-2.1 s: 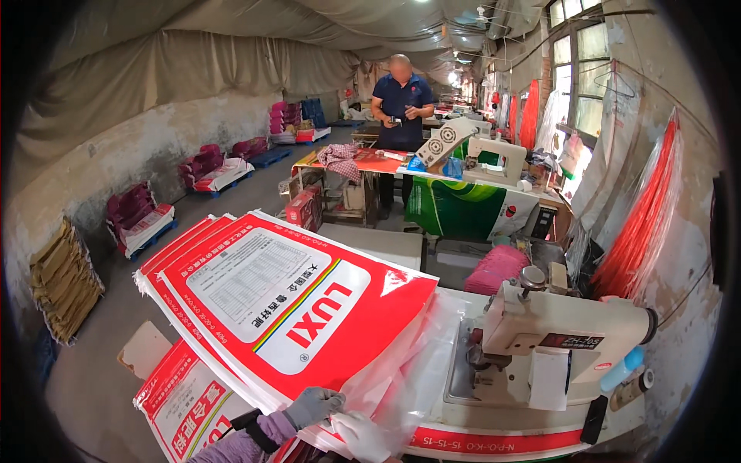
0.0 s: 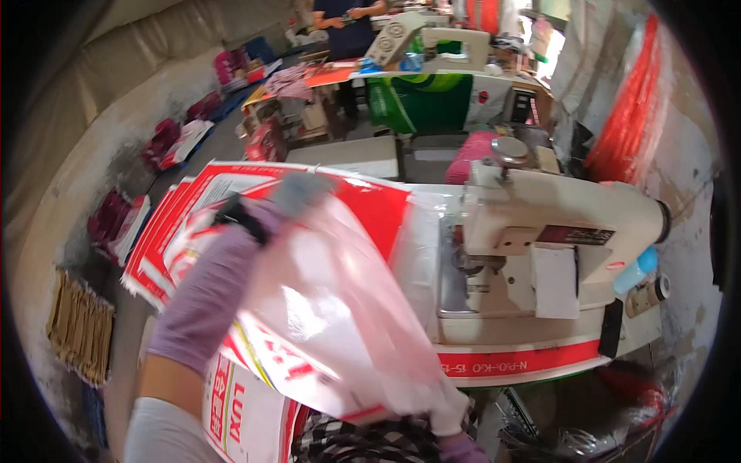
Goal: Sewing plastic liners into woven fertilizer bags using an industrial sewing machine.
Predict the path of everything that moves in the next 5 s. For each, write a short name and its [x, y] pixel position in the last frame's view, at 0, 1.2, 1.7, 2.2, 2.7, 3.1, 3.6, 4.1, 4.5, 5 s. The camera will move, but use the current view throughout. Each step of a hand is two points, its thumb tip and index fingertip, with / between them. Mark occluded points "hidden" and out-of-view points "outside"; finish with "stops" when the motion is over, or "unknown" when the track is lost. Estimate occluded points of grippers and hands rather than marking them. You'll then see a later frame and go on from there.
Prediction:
red and white LUXI woven bag with plastic liner: [313, 313] [344, 262] [326, 279] [342, 251] [322, 287] [321, 288] [331, 290] [365, 257] [348, 194] [303, 273]
left hand: [310, 199]/[319, 187] [349, 408]/[343, 401] [391, 445]/[390, 436] [430, 382]/[428, 374] [415, 430]/[414, 424] [396, 431]/[408, 407] [365, 323]/[365, 315] [333, 157]/[365, 125] [246, 42]/[258, 30] [387, 429]/[412, 410]
right hand: [423, 391]/[424, 374] [384, 338]/[400, 325] [417, 357]/[438, 334] [422, 314]/[426, 320] [427, 343]/[432, 328] [432, 385]/[431, 362] [422, 365]/[446, 326] [439, 333]/[456, 303] [413, 350]/[413, 343] [372, 423]/[368, 408]

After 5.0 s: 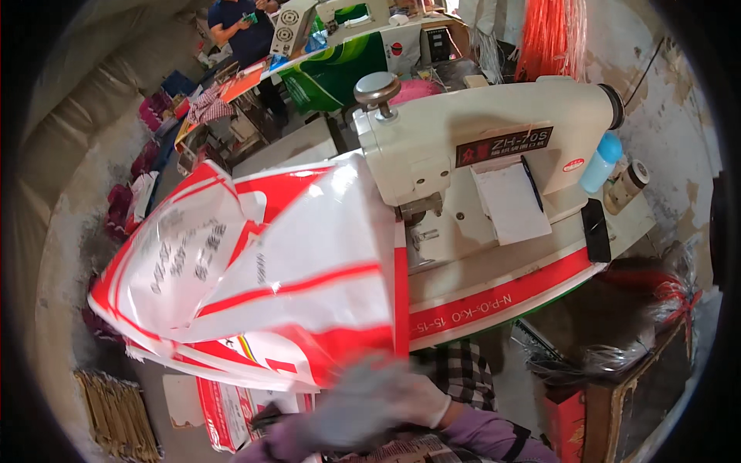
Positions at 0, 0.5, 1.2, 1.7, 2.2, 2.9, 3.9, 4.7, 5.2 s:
red and white LUXI woven bag with plastic liner: [261, 278] [255, 277] [263, 284] [270, 267] [222, 287] [228, 459] [256, 427] stops
red and white LUXI woven bag with plastic liner: [272, 197] [272, 197] [272, 197] [272, 197] [272, 197] [272, 197] [272, 197] [238, 272] [242, 271]
left hand: [386, 406]/[403, 380] [385, 265]/[384, 233] [413, 312]/[404, 279] [186, 356]/[187, 334] [176, 366]/[190, 357] outside [369, 332]/[353, 316] [278, 312]/[286, 317] [319, 342]/[310, 326]
right hand: [379, 401]/[370, 387] [397, 397]/[408, 402] [416, 394]/[422, 396] [395, 361]/[399, 344] [316, 363]/[314, 342] [321, 383]/[318, 382] [376, 416]/[373, 411] [378, 308]/[380, 301] [308, 342]/[315, 337]

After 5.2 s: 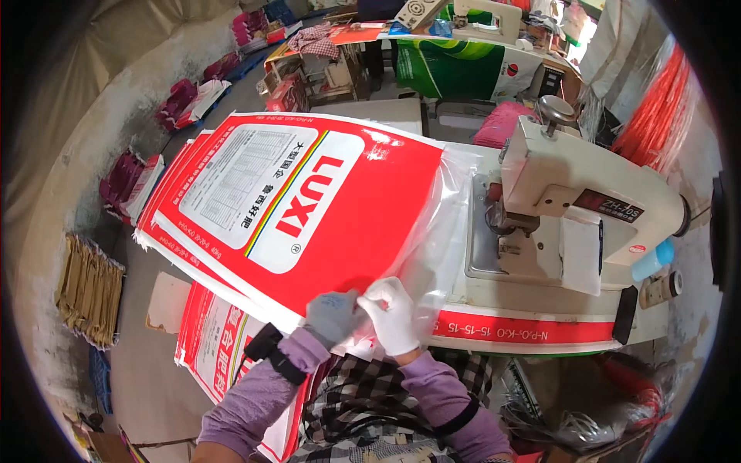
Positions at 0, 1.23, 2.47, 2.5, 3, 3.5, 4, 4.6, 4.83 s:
red and white LUXI woven bag with plastic liner: [303, 203] [295, 236] [313, 259] [341, 262] [375, 289] [390, 185] [335, 207] [356, 195] [338, 207]
left hand: [364, 304]/[360, 285] [234, 393]/[225, 376] [340, 130]/[341, 133] [376, 141]/[379, 142] [451, 219]/[453, 218] [384, 229]/[406, 191] [423, 361]/[426, 351] [414, 343]/[410, 333] [434, 330]/[424, 322]
right hand: [361, 299]/[371, 298] [399, 270]/[405, 260] [441, 346]/[439, 328] [468, 341]/[466, 327] [468, 425]/[470, 409] [481, 283]/[486, 261] [462, 315]/[450, 304] [440, 336]/[449, 328] [462, 265]/[460, 272]

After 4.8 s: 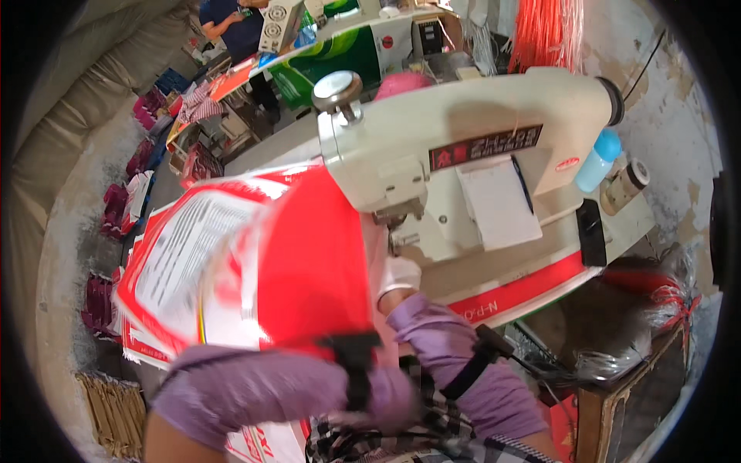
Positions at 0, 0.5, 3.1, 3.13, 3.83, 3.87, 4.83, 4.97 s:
red and white LUXI woven bag with plastic liner: [266, 260] [257, 295] [220, 293] [219, 291] [233, 311] [233, 314] [229, 254] [218, 280]
left hand: [379, 343]/[367, 339] [356, 386]/[347, 378] [338, 284]/[338, 258] [343, 279]/[342, 251] [391, 311]/[393, 282] [397, 330]/[403, 303] [226, 365]/[215, 335] [194, 365]/[196, 355]
right hand: [380, 271]/[384, 277] [404, 361]/[409, 324] [350, 386]/[357, 387] [354, 386]/[360, 388] [389, 391]/[390, 388] [398, 389]/[396, 384] [359, 324]/[357, 325] [359, 343]/[350, 341]

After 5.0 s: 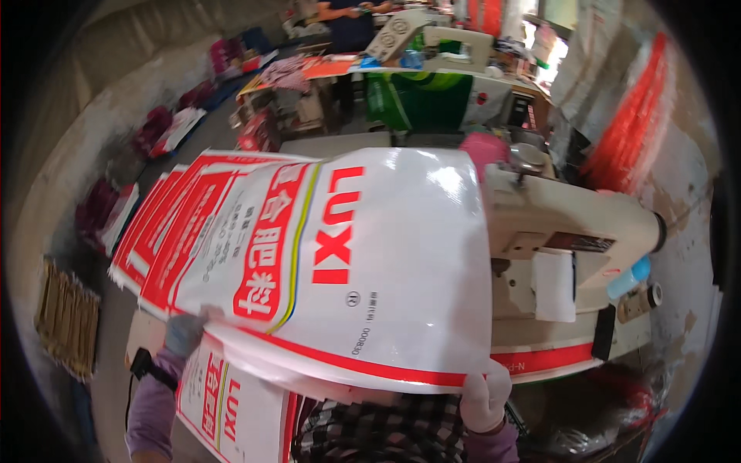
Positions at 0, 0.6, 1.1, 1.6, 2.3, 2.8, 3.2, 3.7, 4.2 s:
red and white LUXI woven bag with plastic liner: [318, 260] [190, 345] [203, 411] [211, 392] stops
red and white LUXI woven bag with plastic liner: [410, 213] [410, 213] [410, 213] [410, 213] [302, 295] [307, 306] [307, 301] [302, 297] [297, 315]
left hand: [199, 323]/[207, 313] [192, 460]/outside outside [268, 412]/[262, 399] [368, 329]/[371, 325] [378, 334]/[379, 331] [342, 331]/[344, 330] [327, 344]/[325, 349] [330, 372]/[324, 361]
right hand: [458, 369]/[445, 366] [296, 364]/[283, 353] [306, 372]/[315, 370] [317, 406]/[317, 405] [390, 348]/[393, 345] [379, 347]/[383, 357] [388, 357]/[404, 342] [338, 375]/[341, 371] [342, 365]/[347, 360]

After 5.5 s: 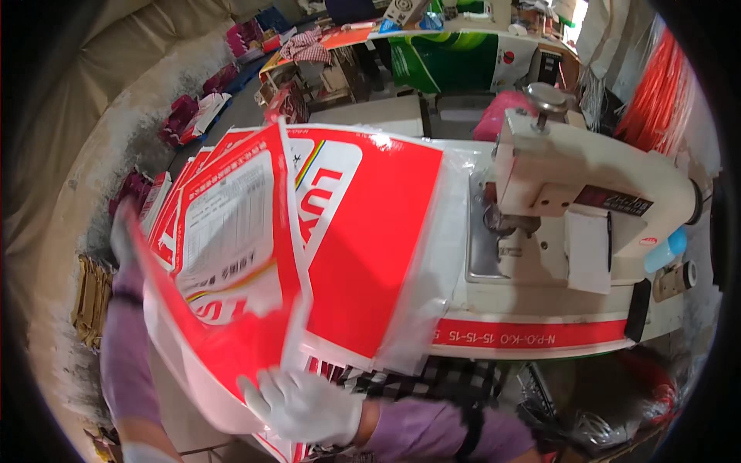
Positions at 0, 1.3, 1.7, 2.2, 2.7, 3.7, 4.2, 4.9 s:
red and white LUXI woven bag with plastic liner: [232, 284] [374, 176] [344, 225] [359, 227] [337, 200] [360, 237] [353, 235] [364, 234]
left hand: [138, 216]/[138, 204] [372, 260]/[367, 251] [410, 377]/[415, 377] [412, 411]/[412, 400] [446, 366]/[451, 341] [417, 369]/[422, 350] [436, 404]/[429, 392] [434, 408]/[443, 364]
right hand: [267, 404]/[257, 383] [457, 289]/[460, 269] [426, 333]/[420, 318] [446, 333]/[482, 298] [468, 277]/[485, 259] [441, 378]/[429, 370] [469, 330]/[467, 314] [424, 380]/[458, 321]

